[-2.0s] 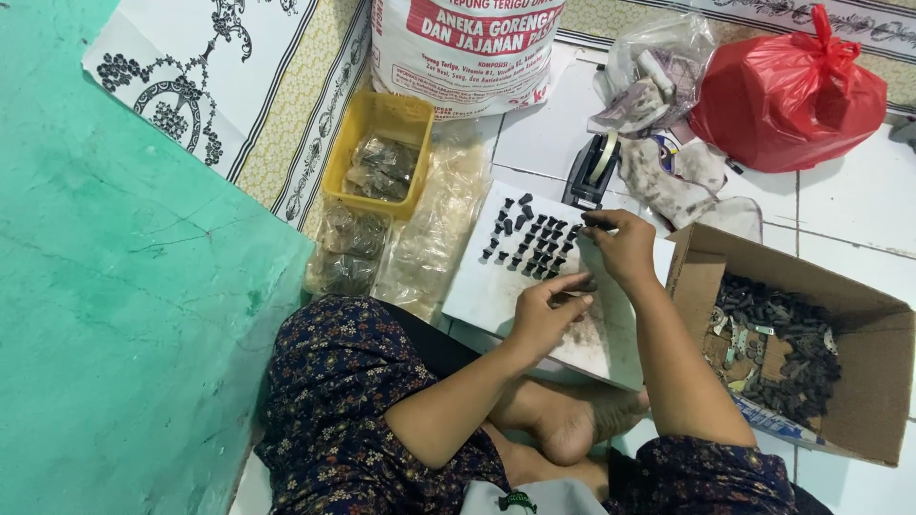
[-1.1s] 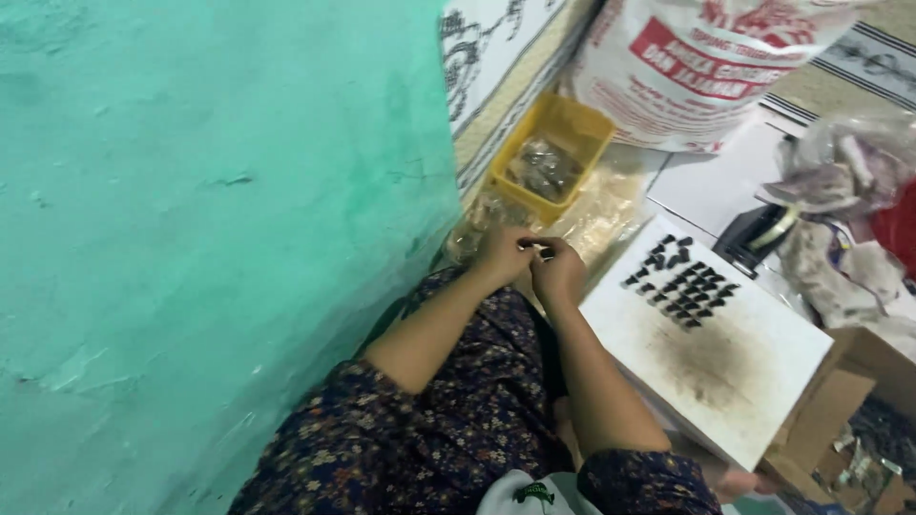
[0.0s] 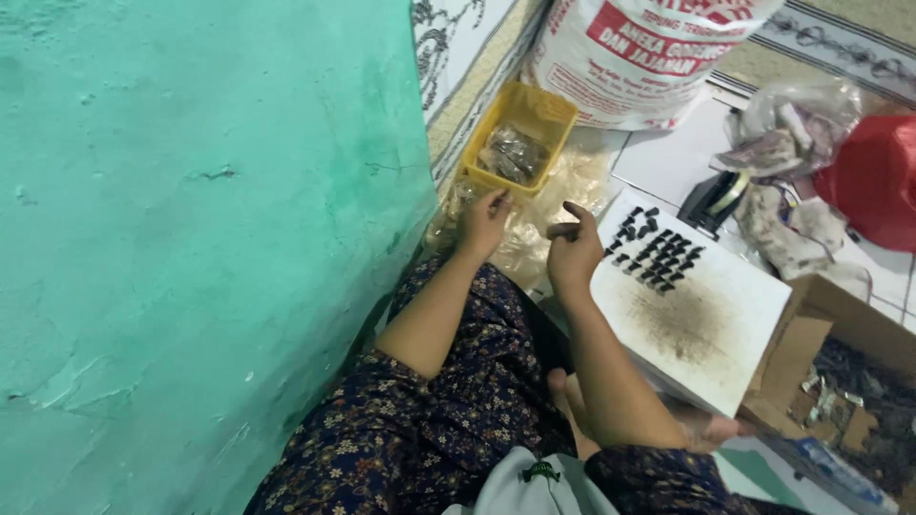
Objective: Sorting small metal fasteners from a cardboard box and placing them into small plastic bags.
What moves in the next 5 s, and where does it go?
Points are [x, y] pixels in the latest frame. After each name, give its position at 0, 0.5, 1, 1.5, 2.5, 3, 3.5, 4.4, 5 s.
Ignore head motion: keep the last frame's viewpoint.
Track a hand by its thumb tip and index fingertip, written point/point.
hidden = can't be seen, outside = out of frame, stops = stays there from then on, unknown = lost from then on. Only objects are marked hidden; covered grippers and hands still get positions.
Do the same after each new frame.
clear plastic bag: [527, 240] [618, 299] [662, 362] [670, 389] [668, 377] [632, 357] [622, 344] [656, 352] [654, 353]
left hand: [510, 199]/[505, 193] [614, 229]/[617, 225] [677, 344]/[669, 316] [704, 383]/[695, 342] [669, 394]/[654, 377] [611, 332]/[626, 310] [601, 317]/[619, 320] [626, 324]/[642, 320] [627, 324]/[641, 318]
right hand: [564, 240]/[568, 206] [640, 299]/[653, 261] [708, 356]/[707, 341] [672, 395]/[677, 378] [687, 367]/[717, 331] [639, 362]/[657, 320] [623, 331]/[630, 310] [666, 288]/[682, 263] [665, 285]/[672, 268]

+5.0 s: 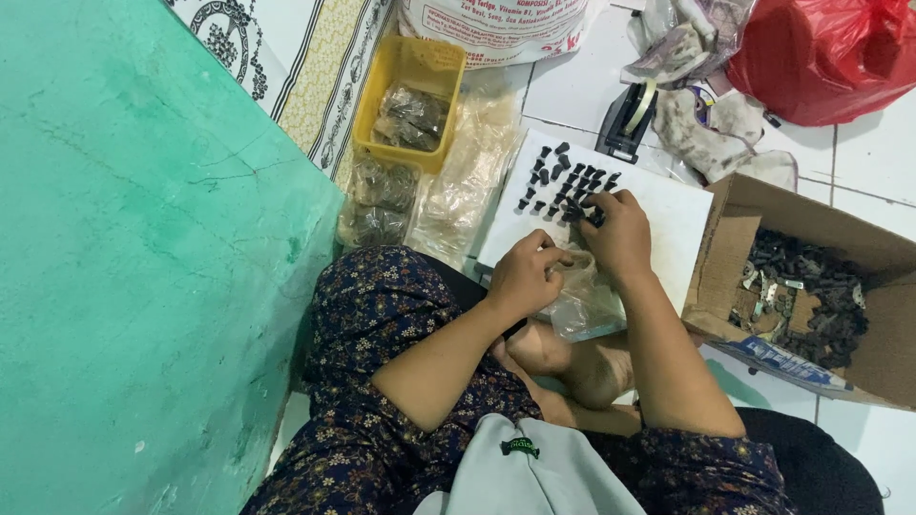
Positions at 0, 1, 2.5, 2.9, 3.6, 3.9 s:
clear plastic bag: [582, 298] [582, 300] [579, 244] [576, 270] stops
bunch of small black fasteners: [595, 179] [595, 179] [595, 179] [595, 179] [597, 189] [608, 195]
left hand: [551, 275]/[565, 265] [550, 274]/[565, 265] [547, 267]/[555, 234] [553, 267]/[572, 239] [555, 262]/[573, 242] [556, 259]/[572, 233]
right hand: [587, 223]/[590, 203] [576, 221]/[587, 203] [609, 234]/[605, 210] [584, 216]/[607, 153] [595, 201]/[597, 179] [602, 203]/[603, 186]

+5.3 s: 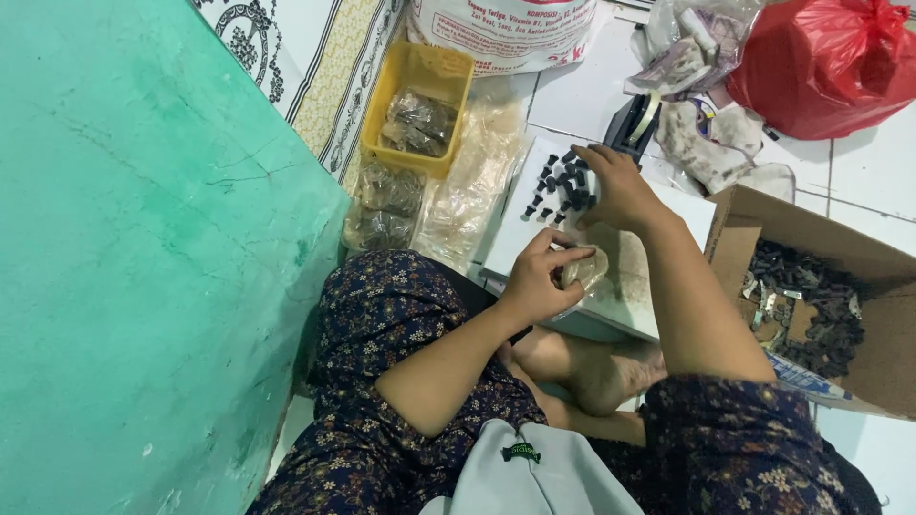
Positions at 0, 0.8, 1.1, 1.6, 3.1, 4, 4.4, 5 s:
clear plastic bag: [584, 272] [584, 277] [585, 276] [584, 278] [547, 265] stops
bunch of small black fasteners: [575, 177] [581, 205] [592, 218] [604, 215] hidden hidden hidden hidden
bunch of small black fasteners: [558, 212] [558, 212] [558, 212] [558, 212] [576, 219] [584, 227] [601, 216] [554, 230]
left hand: [575, 282]/[592, 247] [574, 280]/[591, 249] [572, 280]/[592, 249] [570, 277]/[588, 246] [529, 243]/[547, 207] [535, 242]/[551, 210] [534, 241]/[548, 206] [534, 235]/[542, 196]
right hand: [579, 228]/[576, 148] [576, 230]/[573, 193] [593, 228]/[587, 209] [596, 222]/[606, 212] [567, 235]/[581, 193] [586, 229]/[581, 222] [596, 204]/[604, 188] [555, 235]/[545, 204]

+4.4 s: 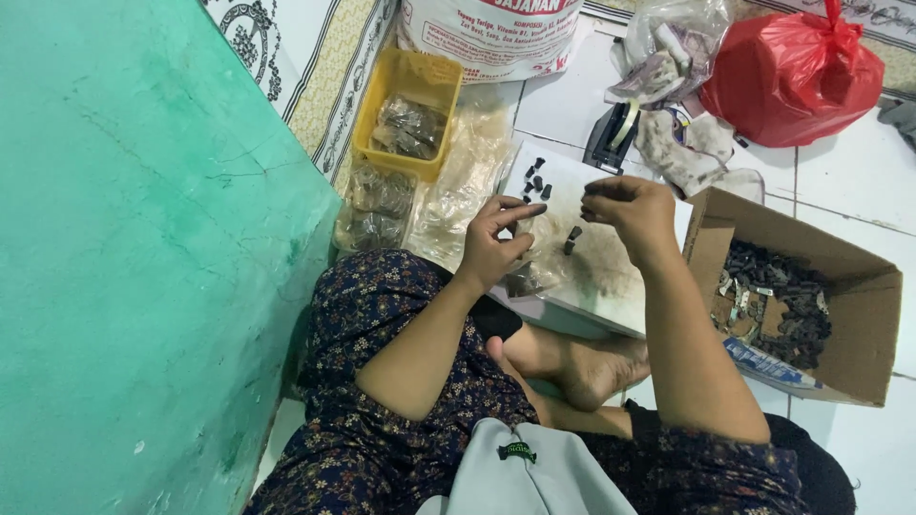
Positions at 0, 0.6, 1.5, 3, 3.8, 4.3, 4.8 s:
clear plastic bag: [532, 260] [535, 265] [533, 258] [508, 245] [526, 250] stops
bunch of small black fasteners: [587, 212] [543, 224] [587, 247] hidden hidden hidden hidden
bunch of small black fasteners: [535, 182] [535, 182] [535, 182] [530, 183] [564, 218] [581, 206] [574, 199]
left hand: [523, 237]/[537, 203] [523, 232]/[530, 194] [515, 235]/[529, 202] [486, 215]/[500, 188] [525, 231]/[534, 198] [536, 232]/[539, 197] [536, 228]/[538, 192]
right hand: [582, 202]/[588, 187] [543, 231]/[534, 201] [576, 257]/[579, 235] [512, 193]/[518, 173] [561, 223]/[552, 206] [568, 218]/[569, 203] [583, 194]/[590, 172]

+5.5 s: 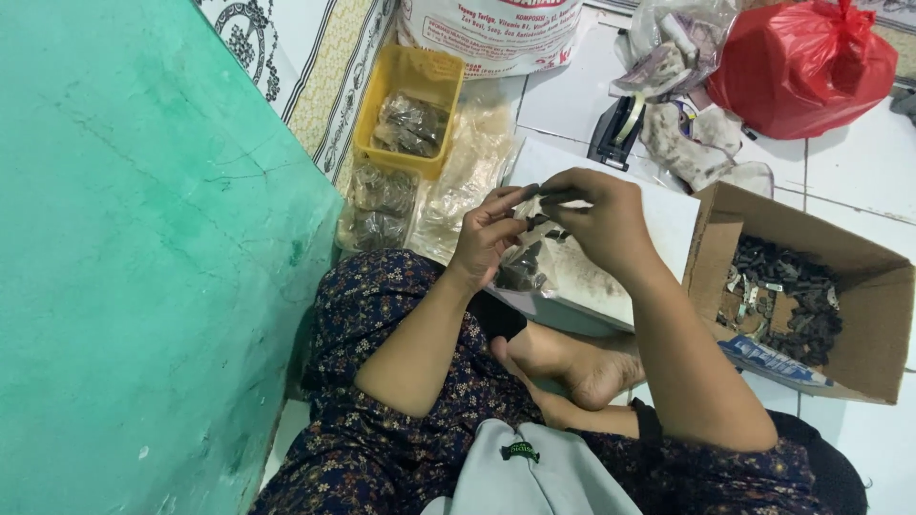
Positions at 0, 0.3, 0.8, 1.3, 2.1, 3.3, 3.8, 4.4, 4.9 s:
clear plastic bag: [527, 255] [525, 250] [529, 249] [526, 256] [563, 265] [641, 351] [605, 381] [628, 309] [604, 265]
left hand: [530, 224]/[530, 187] [526, 223]/[529, 186] [525, 223]/[530, 186] [532, 225]/[535, 189] [547, 259]/[577, 230] [637, 340]/[636, 344] [613, 356]/[608, 363] [611, 290]/[597, 309] [609, 233]/[596, 228]
right hand: [546, 209]/[542, 185] [563, 229]/[558, 208] [558, 239]/[555, 229] [549, 226]/[543, 204] [599, 262]/[595, 255] [754, 298]/[777, 293] [643, 365]/[631, 342] [659, 317]/[672, 263] [633, 216]/[636, 210]

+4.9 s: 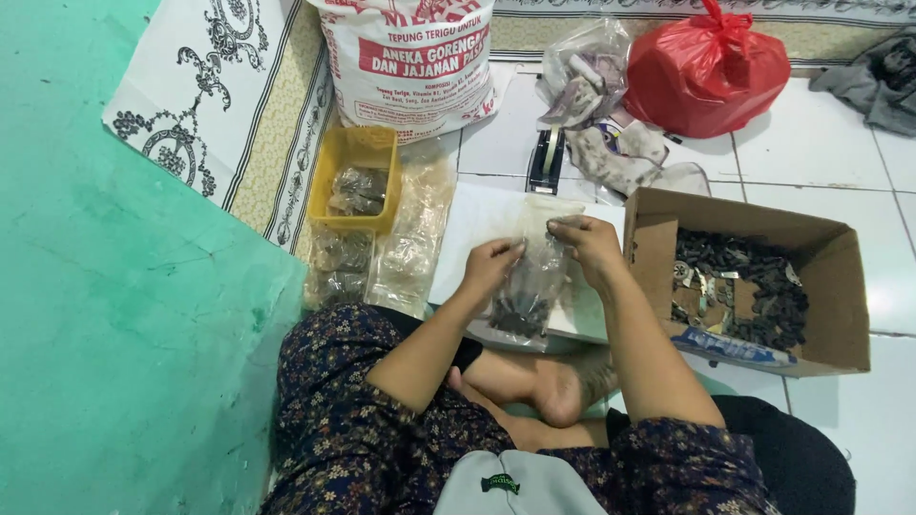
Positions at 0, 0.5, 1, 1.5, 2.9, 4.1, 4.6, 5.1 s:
left hand: [527, 244]/[521, 243] [516, 232]/[518, 220] [501, 236]/[513, 239] [516, 246]/[514, 209] [526, 257]/[536, 250] [524, 256]/[535, 247] [526, 261]/[533, 247] [520, 261]/[538, 259]
right hand: [545, 226]/[550, 220] [561, 231]/[558, 221] [541, 241]/[547, 225] [543, 245]/[553, 225] [535, 316]/[530, 297] [504, 329]/[521, 282] [546, 273]/[544, 249] [550, 281]/[553, 251]

